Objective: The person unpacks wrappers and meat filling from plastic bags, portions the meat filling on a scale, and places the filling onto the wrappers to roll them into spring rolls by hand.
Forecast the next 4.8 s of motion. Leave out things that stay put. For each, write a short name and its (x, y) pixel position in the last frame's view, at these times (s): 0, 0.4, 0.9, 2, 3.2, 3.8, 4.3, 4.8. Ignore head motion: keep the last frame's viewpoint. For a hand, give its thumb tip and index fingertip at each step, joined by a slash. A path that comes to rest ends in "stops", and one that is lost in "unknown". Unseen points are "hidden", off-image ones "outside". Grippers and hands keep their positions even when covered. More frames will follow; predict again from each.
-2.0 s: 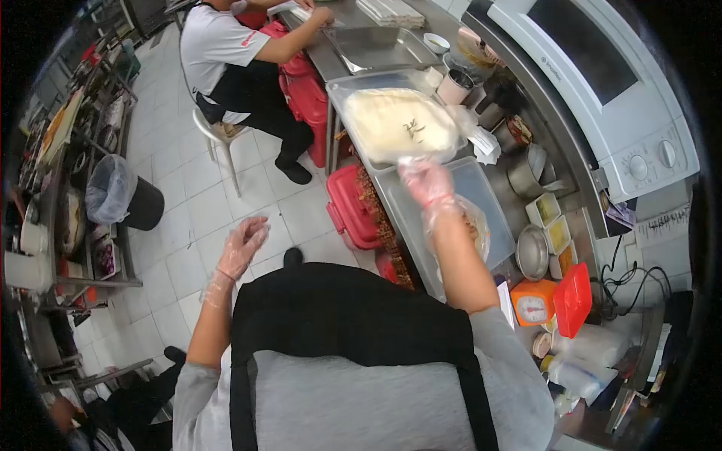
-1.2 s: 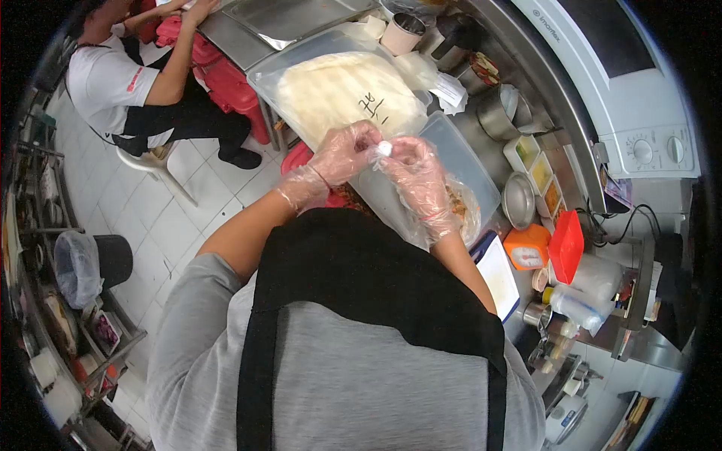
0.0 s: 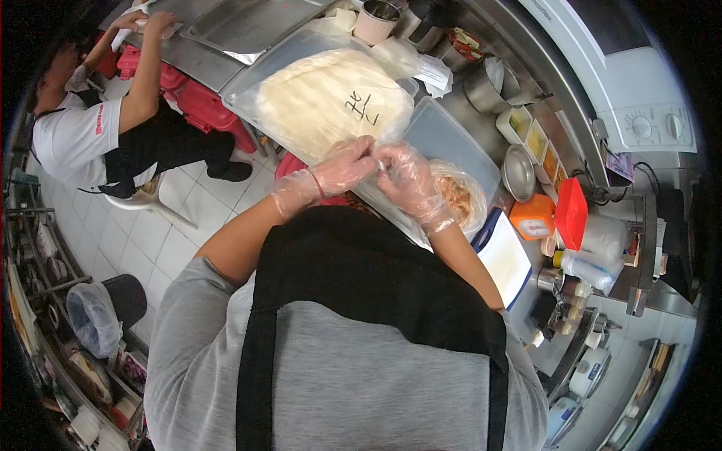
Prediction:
clear plastic bag of wrappers: (334, 103) (335, 102) (337, 101) (338, 104) (349, 97) (378, 103) (362, 112) (352, 115)
left hand: (378, 163)/(370, 157) (378, 155)/(380, 158) (382, 155)/(371, 156) (383, 151)/(377, 159) (380, 154)/(381, 147) (395, 190)/(405, 176) (322, 158)/(326, 148) (314, 194)/(314, 186)
right hand: (382, 169)/(380, 152) (380, 164)/(381, 141) (384, 157)/(382, 137) (380, 159)/(378, 138) (390, 168)/(391, 161) (407, 143)/(413, 132) (490, 124)/(489, 119) (494, 127)/(477, 122)

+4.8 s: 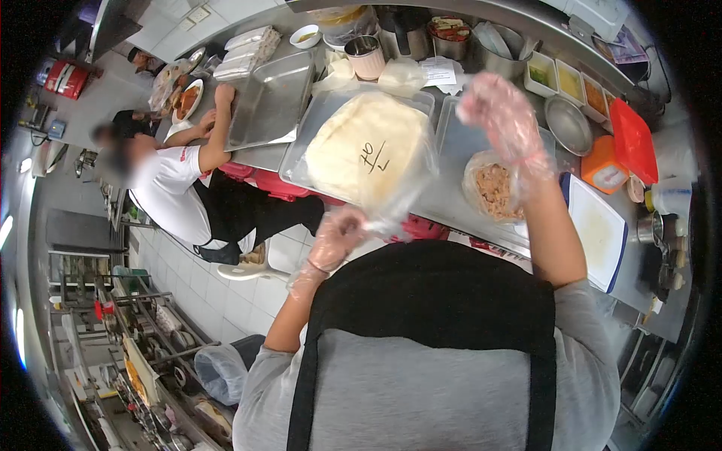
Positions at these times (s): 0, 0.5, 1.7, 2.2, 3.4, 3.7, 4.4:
clear plastic bag of wrappers: (368, 154) (373, 161) (363, 152) (379, 157) (364, 151) (356, 147) (351, 152)
left hand: (365, 230)/(362, 223) (377, 237)/(373, 221) (296, 179)/(300, 168) (347, 159)/(346, 125) (403, 161)/(393, 142) (403, 159)/(395, 144) (395, 145)/(403, 133)
right hand: (469, 102)/(458, 106) (457, 137)/(452, 142) (416, 145)/(425, 125) (404, 228)/(403, 209) (415, 155)/(413, 142) (398, 144)/(404, 125) (411, 158)/(409, 140)

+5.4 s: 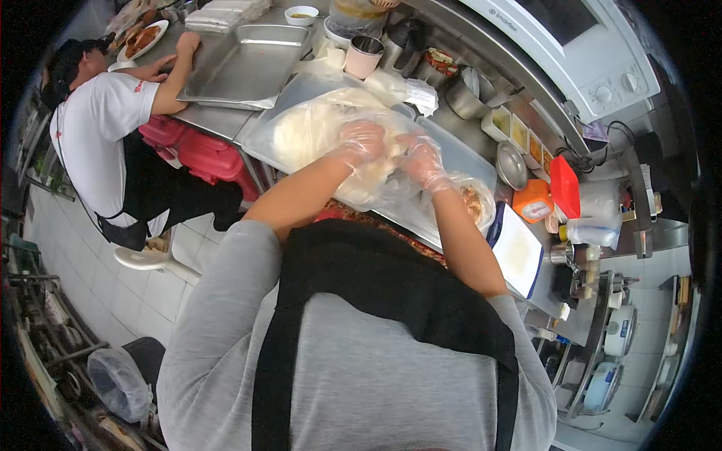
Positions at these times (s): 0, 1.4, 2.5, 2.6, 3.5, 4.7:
clear plastic bag of wrappers: (336, 142) (351, 144) (337, 138) (339, 138) (343, 140) (373, 146)
left hand: (380, 148)/(372, 141) (360, 141)/(352, 138) (362, 158)/(356, 139) (376, 165)/(368, 139) (392, 160)/(381, 148) (433, 130)/(435, 130)
right hand: (400, 156)/(399, 139) (399, 138)/(390, 118) (382, 163)/(373, 141) (378, 157)/(372, 130) (402, 147)/(404, 143) (439, 123)/(413, 122)

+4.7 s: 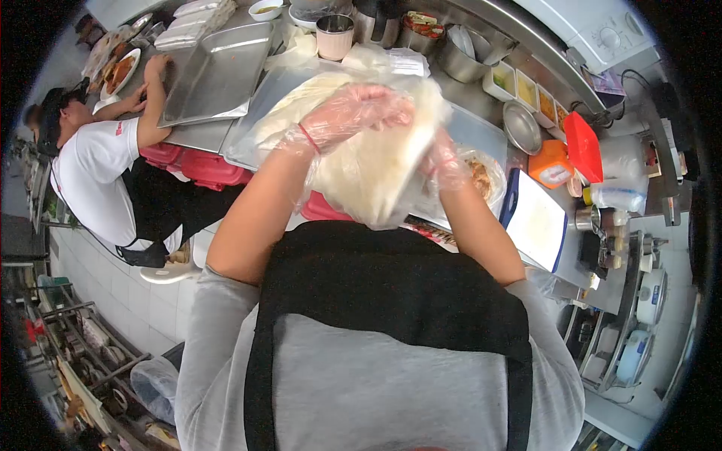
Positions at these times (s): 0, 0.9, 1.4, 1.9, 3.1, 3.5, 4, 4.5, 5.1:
clear plastic bag of wrappers: (333, 144) (323, 128) (311, 124) stops
loose bunch of wrappers: (384, 152) (443, 122) (351, 120) (357, 126) (358, 127) (354, 106) (386, 116) (459, 144) (587, 237)
thin round wrapper sheet: hidden hidden hidden hidden hidden (317, 15) outside (528, 73) (620, 209)
left hand: (400, 111)/(408, 108) (442, 102)/(433, 100) (364, 143)/(357, 125) (364, 132)/(358, 124) (355, 131)/(353, 123) outside outside (365, 116)/(364, 95) (569, 250)/(582, 197)
right hand: (417, 97)/(390, 100) (464, 98)/(436, 88) (384, 124)/(365, 121) (379, 144)/(370, 131) (382, 160)/(384, 146) (376, 108)/(376, 86) (422, 6)/outside (560, 66)/(556, 56) (642, 205)/(632, 185)

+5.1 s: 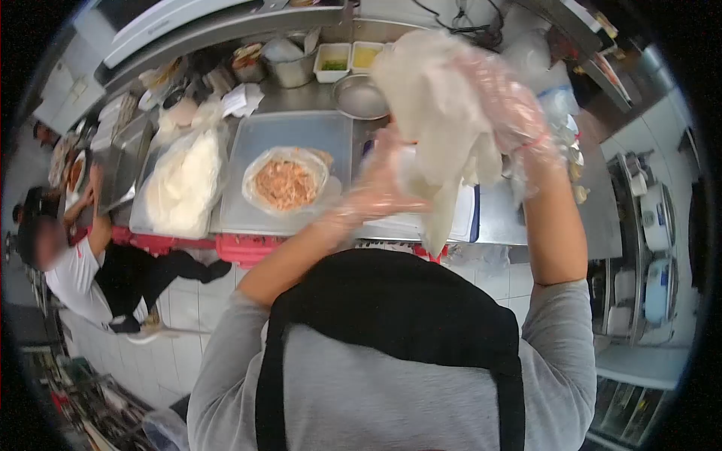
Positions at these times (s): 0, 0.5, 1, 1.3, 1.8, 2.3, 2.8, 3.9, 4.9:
loose bunch of wrappers: (434, 175) (199, 192) (183, 184) stops
thin round wrapper sheet: (434, 101) (530, 164) (474, 200) (481, 201) (485, 197) (494, 190) (381, 144) (428, 183) (418, 184)
left hand: (427, 205)/(413, 129) (177, 143)/(182, 130) (375, 187)/(385, 159) (409, 197)/(419, 179) (449, 203)/(460, 196) (468, 134)/(470, 130) (453, 145)/(455, 133) (383, 205)/(386, 196) (349, 202)/(344, 177)
right hand: (466, 65)/(444, 55) (582, 123)/(561, 117) (476, 186)/(489, 167) (443, 230)/(454, 220) (457, 224)/(468, 210) (532, 185)/(530, 176) (464, 159)/(474, 141) (462, 217)/(462, 211) (437, 149)/(438, 137)

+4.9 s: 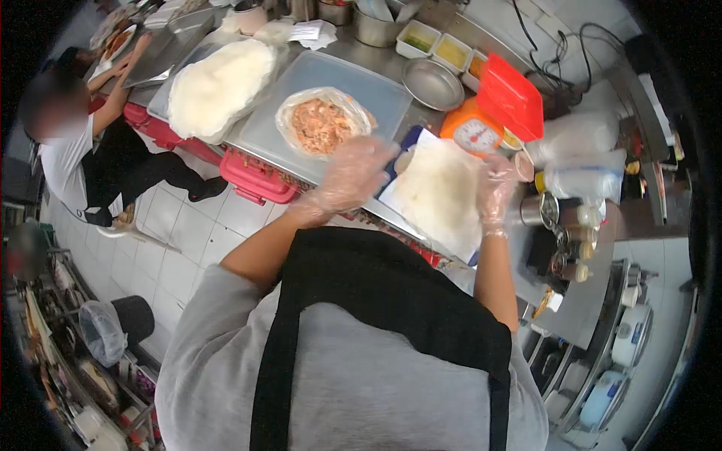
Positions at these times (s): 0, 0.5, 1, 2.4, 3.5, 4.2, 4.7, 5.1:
plastic bag of meat filling: (322, 124) (336, 115) (334, 110) (319, 128) stops
handful of meat filling: hidden hidden hidden (447, 76) (517, 96) (537, 106) (510, 98) (507, 96)
left hand: (379, 173)/(387, 147) (326, 97)/(330, 92) (303, 87)/(311, 90) (292, 104)/(303, 103) (287, 115)/(296, 117) stops
right hand: (481, 166)/(487, 155) (353, 118)/(360, 113) (380, 110)/(395, 101) (450, 87)/(440, 62) (514, 118)/(518, 85) (538, 100)/(535, 88) (510, 113)/(520, 94) (511, 101)/(510, 94)

